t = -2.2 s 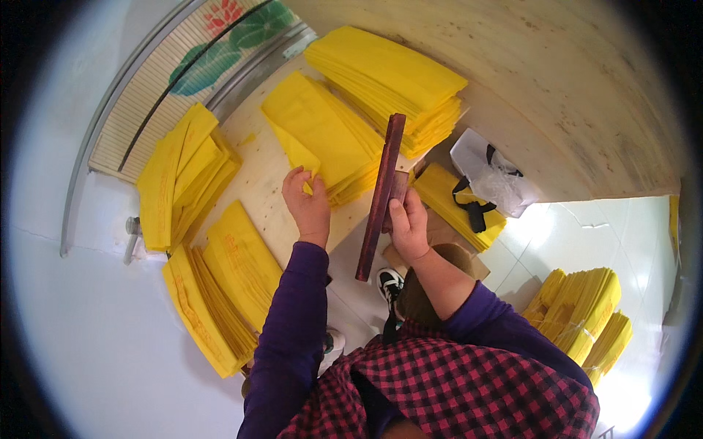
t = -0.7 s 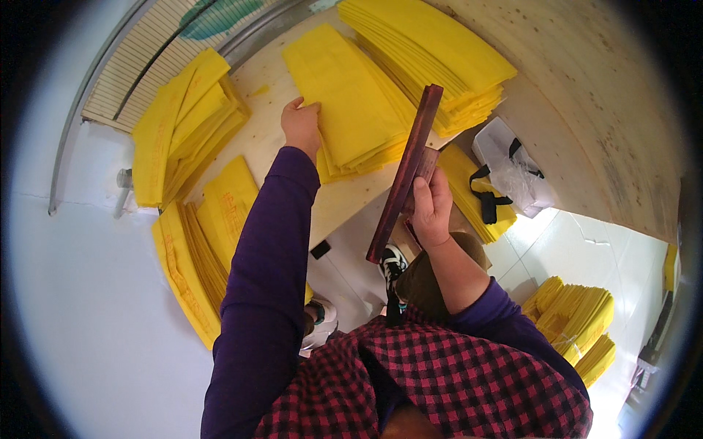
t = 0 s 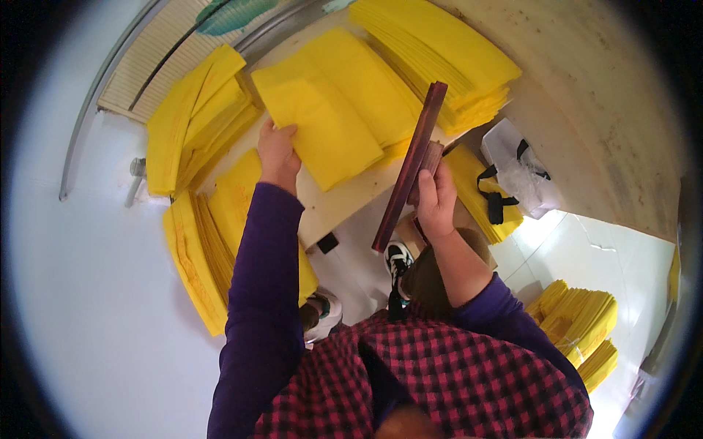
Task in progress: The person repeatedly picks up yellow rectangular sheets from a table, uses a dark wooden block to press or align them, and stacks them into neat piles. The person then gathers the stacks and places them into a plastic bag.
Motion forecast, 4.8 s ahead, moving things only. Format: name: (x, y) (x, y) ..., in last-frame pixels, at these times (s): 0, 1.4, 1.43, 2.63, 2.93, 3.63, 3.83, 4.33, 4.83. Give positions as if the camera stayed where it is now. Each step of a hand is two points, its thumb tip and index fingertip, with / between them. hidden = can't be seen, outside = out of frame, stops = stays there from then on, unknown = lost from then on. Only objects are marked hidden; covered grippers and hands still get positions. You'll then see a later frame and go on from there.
dark wooden stamp block: (412, 166) (310, 173) (311, 174) (319, 180) (329, 140) (469, 151) (477, 153) (489, 147) (510, 142)
yellow rectangular sheet: (317, 121) (315, 187) stops
left hand: (295, 125)/(289, 111) (354, 242)/(341, 218) (357, 247)/(345, 223) (350, 263)/(333, 245) (337, 267)/(317, 249) (337, 136)/(336, 130) (335, 129)/(335, 123) (336, 130)/(337, 123) (340, 132)/(342, 126)
right hand: (422, 172)/(419, 169) (297, 164)/(309, 152) (296, 166)/(309, 154) (307, 171)/(321, 162) (324, 130)/(343, 122) (486, 143)/(479, 147) (494, 148)/(486, 149) (509, 143)/(496, 138) (530, 140)/(516, 134)

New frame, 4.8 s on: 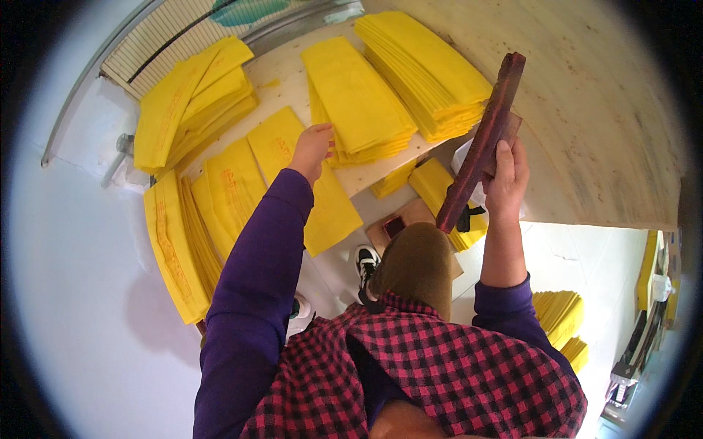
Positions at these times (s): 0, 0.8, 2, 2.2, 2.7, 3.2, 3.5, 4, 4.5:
dark wooden stamp block: (485, 143) (476, 150) (311, 170) (306, 173) (310, 180) (311, 179) (314, 153) (442, 127) (476, 152)
yellow rectangular sheet: (356, 94) (357, 89) (298, 188) (294, 191) (297, 187) (295, 186) (295, 190) stops
left hand: (332, 130)/(334, 126) (341, 101)/(340, 99) (317, 226)/(317, 221) (323, 233)/(329, 230) (327, 238)/(335, 234) (328, 239)/(335, 234) (327, 235)/(333, 232) (328, 239)/(333, 239) (330, 235)/(337, 247)
right hand: (502, 141)/(491, 137) (494, 147)/(482, 140) (304, 160)/(320, 150) (296, 163)/(310, 154) (302, 172)/(314, 166) (303, 170)/(317, 164) (309, 140)/(325, 134) (451, 125)/(460, 126) (487, 158)/(491, 159)

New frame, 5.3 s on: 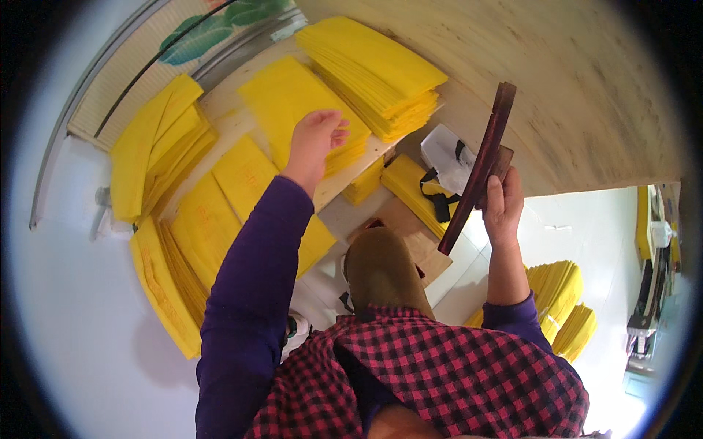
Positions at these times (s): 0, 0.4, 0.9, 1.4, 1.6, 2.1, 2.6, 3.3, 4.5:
dark wooden stamp block: (481, 168) (492, 180) (495, 188) (496, 184) (489, 181) (483, 180) (472, 175) (485, 176) (375, 147)
yellow rectangular sheet: (373, 57) (376, 55) (377, 57) (341, 73) (333, 93) (355, 113) (363, 123) (343, 128) (280, 210)
left hand: (337, 115)/(340, 115) (391, 76)/(387, 83) (387, 71)/(385, 72) (315, 98)/(319, 95) (309, 117)/(316, 118) (334, 96)/(332, 102) (344, 97)/(344, 101) (307, 97)/(308, 90) (255, 216)/(257, 208)
right hand: (492, 177)/(490, 177) (500, 190)/(496, 189) (503, 198)/(498, 195) (506, 194)/(498, 187) (501, 191)/(494, 180) (496, 188)/(487, 180) (484, 183)/(476, 176) (500, 186)/(492, 170) (385, 140)/(388, 134)

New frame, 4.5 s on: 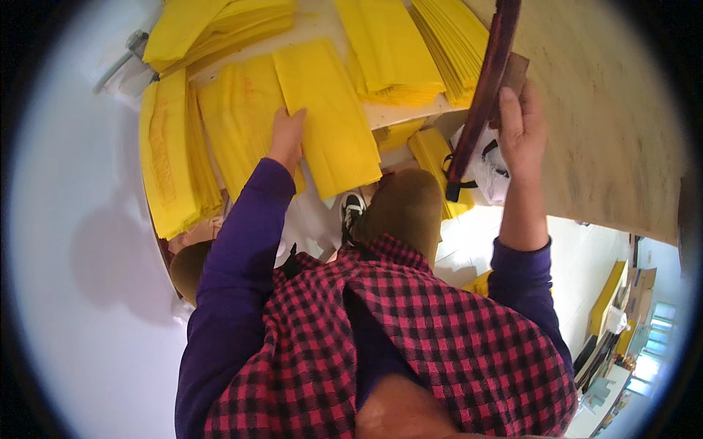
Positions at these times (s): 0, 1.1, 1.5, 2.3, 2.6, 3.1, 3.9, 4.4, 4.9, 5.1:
dark wooden stamp block: (487, 93) (387, 208) (383, 206) (478, 123) (365, 88) (322, 107) (329, 92) (463, 149) (406, 223) (394, 213)
yellow rectangular sheet: (327, 115) (307, 130) (302, 133) (323, 116) (321, 112) (321, 115) (322, 113) (323, 116) (313, 118) (315, 118)
left hand: (304, 109)/(306, 104) (287, 165)/(293, 166) (280, 164)/(293, 165) (308, 166)/(314, 170) (315, 166)/(319, 168) (321, 167)/(325, 168) (321, 167)/(326, 168) (313, 163)/(315, 168) (301, 163)/(302, 161) (299, 165)/(301, 164)
right hand: (501, 92)/(499, 91) (392, 213)/(393, 214) (388, 213)/(389, 215) (480, 133)/(488, 134) (368, 81)/(385, 76) (318, 99)/(327, 96) (323, 81)/(339, 75) (464, 152)/(476, 147) (408, 222)/(413, 221) (400, 218)/(401, 217)

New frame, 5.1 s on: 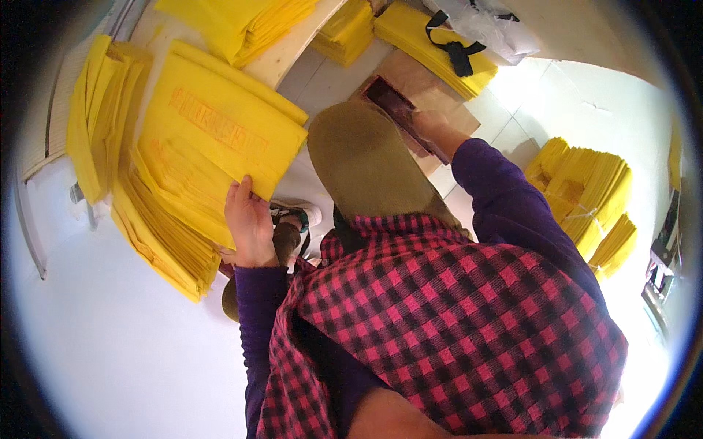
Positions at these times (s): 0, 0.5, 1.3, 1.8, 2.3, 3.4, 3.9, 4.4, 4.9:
yellow rectangular sheet: (222, 122) (217, 125) (206, 123) (188, 127) (208, 127) (166, 244) (152, 260) (162, 230) (155, 245)
left hand: (244, 176)/(246, 171) (245, 184)/(247, 178) (235, 176)/(237, 163) (212, 177)/(209, 170) (241, 171)/(243, 154) (171, 297)/(144, 265) (157, 280)/(146, 266) (162, 260)/(154, 254) (164, 264)/(153, 262)
right hand: (416, 122)/(418, 119) (409, 117)/(413, 119) (385, 43)/(386, 49) (256, 92)/(258, 106) (256, 127)/(250, 121) (133, 203)/(135, 203) (125, 235)/(125, 232) (140, 198)/(139, 196) (138, 187)/(131, 168)

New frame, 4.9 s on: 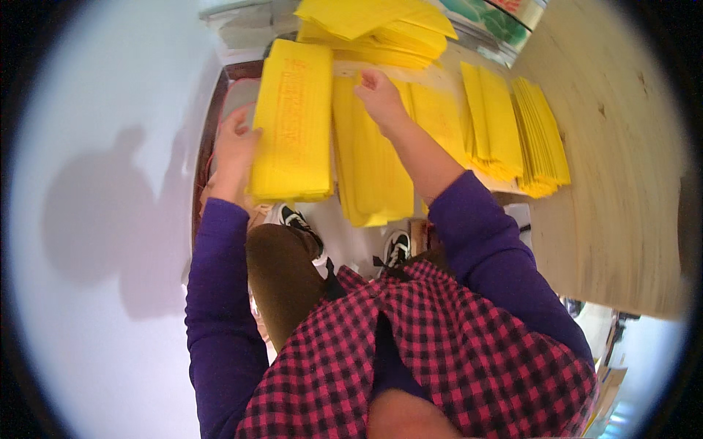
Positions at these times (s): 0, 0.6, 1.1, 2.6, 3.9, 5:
yellow rectangular sheet: (437, 126) (437, 126) (441, 154) (439, 152) (446, 153) (502, 148)
left hand: (257, 129)/(244, 112) (311, 196)/(309, 174) (349, 228)/(352, 210) (246, 252)/(245, 240) stops
right hand: (358, 88)/(366, 76) (457, 182)/(465, 177) (451, 173)/(457, 175) (455, 167)/(456, 168) (479, 191)/(465, 187) (504, 174)/(506, 162)

